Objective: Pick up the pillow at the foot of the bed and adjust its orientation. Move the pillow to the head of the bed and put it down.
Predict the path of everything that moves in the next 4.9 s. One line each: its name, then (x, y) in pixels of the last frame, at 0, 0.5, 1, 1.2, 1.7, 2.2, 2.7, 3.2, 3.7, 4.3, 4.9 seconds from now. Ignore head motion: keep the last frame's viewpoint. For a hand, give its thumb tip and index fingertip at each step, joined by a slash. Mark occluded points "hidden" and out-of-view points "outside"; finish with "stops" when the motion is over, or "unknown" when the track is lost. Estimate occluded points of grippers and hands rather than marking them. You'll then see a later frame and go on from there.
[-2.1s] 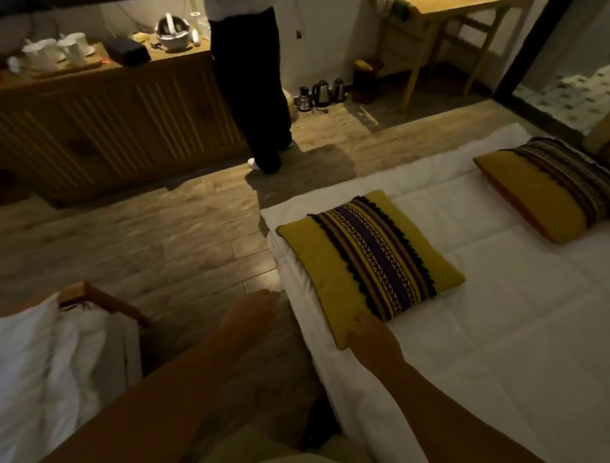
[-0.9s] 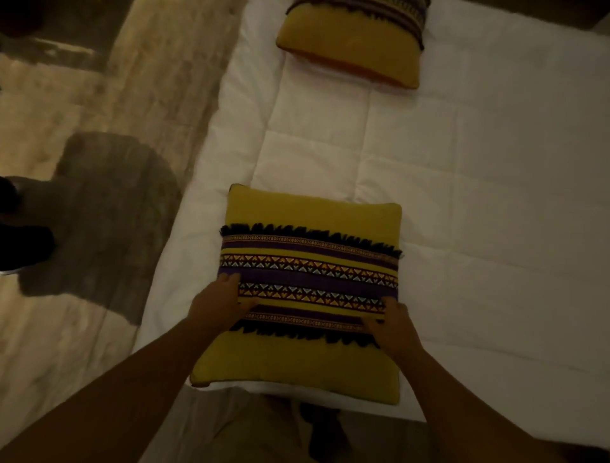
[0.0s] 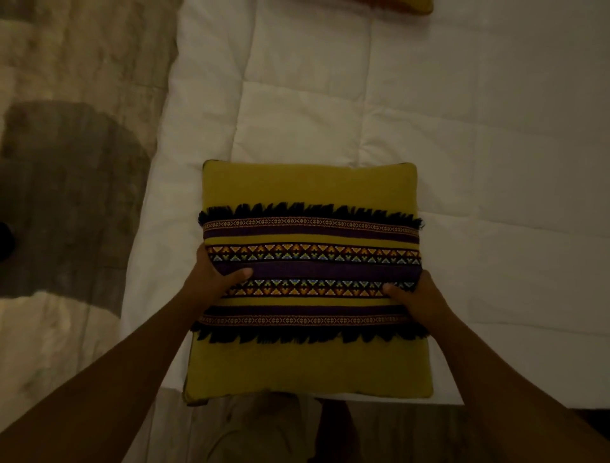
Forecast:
olive-yellow pillow with purple patterned stripe: (313, 270) (325, 243) (339, 229) (336, 239) (338, 242) (341, 243) (337, 242) (340, 241) (320, 256) (321, 255) (356, 227)
left hand: (252, 269)/(216, 240) (269, 272)/(224, 249) (307, 292)/(269, 296) (308, 299)/(257, 302) (286, 293)/(252, 301) (262, 208)/(214, 180) (285, 191)/(259, 176) (269, 203)/(246, 191) (245, 238)/(223, 236) (250, 242)/(244, 225) (248, 202)/(237, 167)
right hand: (383, 286)/(401, 271) (399, 228)/(417, 203) (380, 175)/(398, 149) (370, 190)/(389, 162) (382, 198)/(407, 173) (401, 264)/(438, 254) (409, 271)/(416, 281) (421, 249)/(430, 250) (397, 239)/(408, 242) (390, 251)/(396, 234) (467, 227)/(473, 201)

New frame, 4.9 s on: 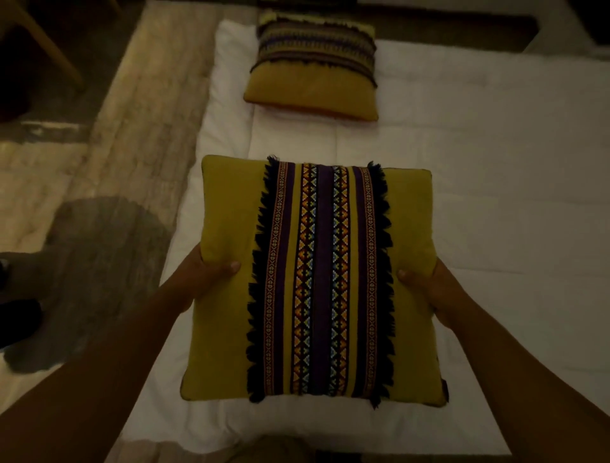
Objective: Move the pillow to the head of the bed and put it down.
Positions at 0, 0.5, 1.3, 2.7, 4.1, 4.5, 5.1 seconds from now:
olive-yellow pillow with purple patterned stripe: (321, 277) (521, 237) hidden hidden outside outside outside
left hand: (240, 263)/(233, 240) (315, 163)/(293, 112) outside outside outside outside outside
right hand: (400, 271)/(405, 252) outside unknown

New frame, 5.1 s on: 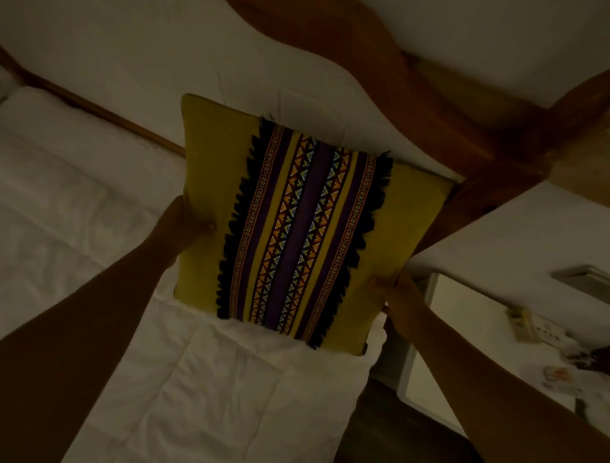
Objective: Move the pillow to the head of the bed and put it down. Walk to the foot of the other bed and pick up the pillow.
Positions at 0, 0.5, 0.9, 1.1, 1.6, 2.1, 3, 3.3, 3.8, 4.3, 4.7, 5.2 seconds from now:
olive-yellow pillow with purple patterned stripe: (298, 238) (304, 206) (308, 210) (308, 211) (310, 214) (310, 214) hidden hidden hidden hidden hidden hidden
left hand: (217, 226)/(204, 203) (233, 197)/(232, 169) (246, 203)/(232, 177) (241, 199)/(228, 175) (219, 301)/(201, 270) outside unknown
right hand: (368, 277)/(383, 256) (366, 267)/(385, 244) (369, 262)/(391, 243) (371, 262)/(392, 245) (328, 325)/(342, 303) (302, 421)/(296, 389) outside unknown

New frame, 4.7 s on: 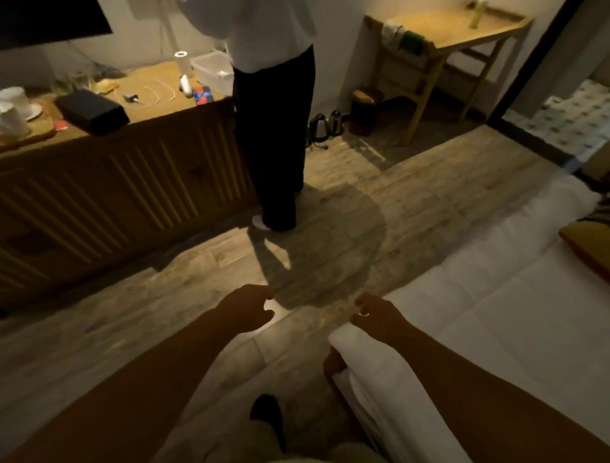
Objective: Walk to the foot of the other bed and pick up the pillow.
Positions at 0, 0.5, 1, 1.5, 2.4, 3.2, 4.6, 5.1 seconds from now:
left hand: (273, 309)/(271, 294) (321, 199)/(322, 198) (400, 149)/(404, 147) (460, 116)/(464, 115) (573, 92)/(575, 92) outside outside outside
right hand: (351, 316)/(356, 303) (377, 233)/(385, 232) (433, 177)/(438, 182) (493, 138)/(494, 143) (603, 111)/(602, 116) outside outside outside

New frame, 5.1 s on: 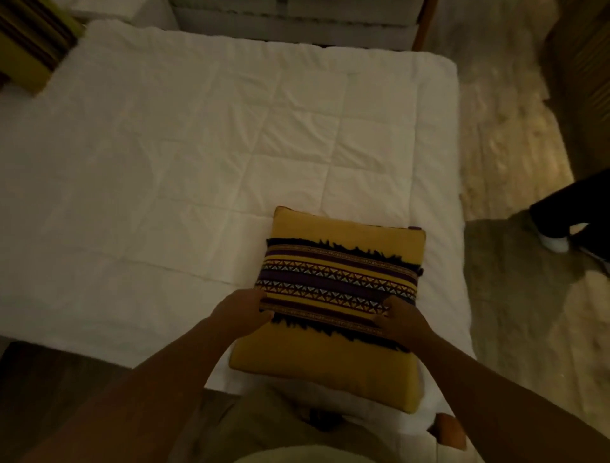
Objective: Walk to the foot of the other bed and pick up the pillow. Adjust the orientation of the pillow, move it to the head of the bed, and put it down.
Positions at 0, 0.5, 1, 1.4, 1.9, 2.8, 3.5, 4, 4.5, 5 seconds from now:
left hand: (271, 313)/(270, 302) (280, 280)/(273, 265) (289, 278)/(273, 267) (294, 274)/(277, 265) (289, 270)/(270, 266) (297, 314)/(271, 320) (291, 307)/(256, 305) (281, 246)/(251, 238) (303, 238)/(286, 221) (298, 242)/(285, 233)
right hand: (372, 315)/(382, 307) (385, 300)/(401, 297) (385, 301)/(409, 304) (384, 299)/(406, 303) (391, 274)/(397, 268) (360, 236)/(372, 227) (367, 240)/(384, 230) (385, 294)/(417, 290) (380, 307)/(390, 322) (384, 307)/(393, 309)

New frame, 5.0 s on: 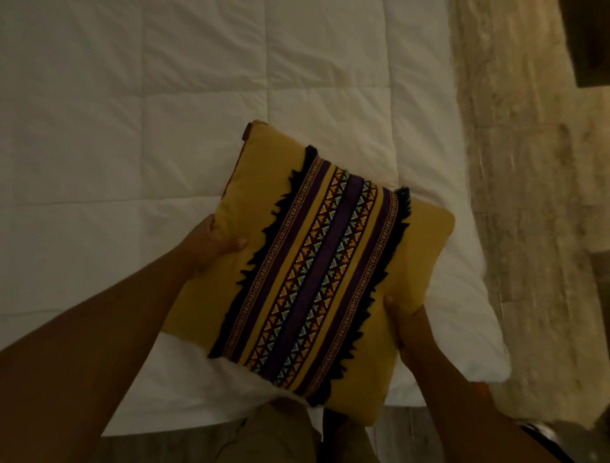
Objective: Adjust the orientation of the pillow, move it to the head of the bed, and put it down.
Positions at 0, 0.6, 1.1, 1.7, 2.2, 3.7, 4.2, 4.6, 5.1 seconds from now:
mustard-yellow pillow with purple patterned stripe: (315, 277) (308, 288) (310, 286) (309, 289) (198, 349) hidden hidden outside outside
left hand: (249, 240)/(228, 221) (236, 289)/(221, 276) (240, 289)/(220, 261) (232, 292)/(211, 258) outside unknown
right hand: (386, 297)/(394, 287) (384, 266)/(395, 251) (386, 275)/(396, 254) (393, 262)/(393, 241) (338, 250)/(331, 191) unknown

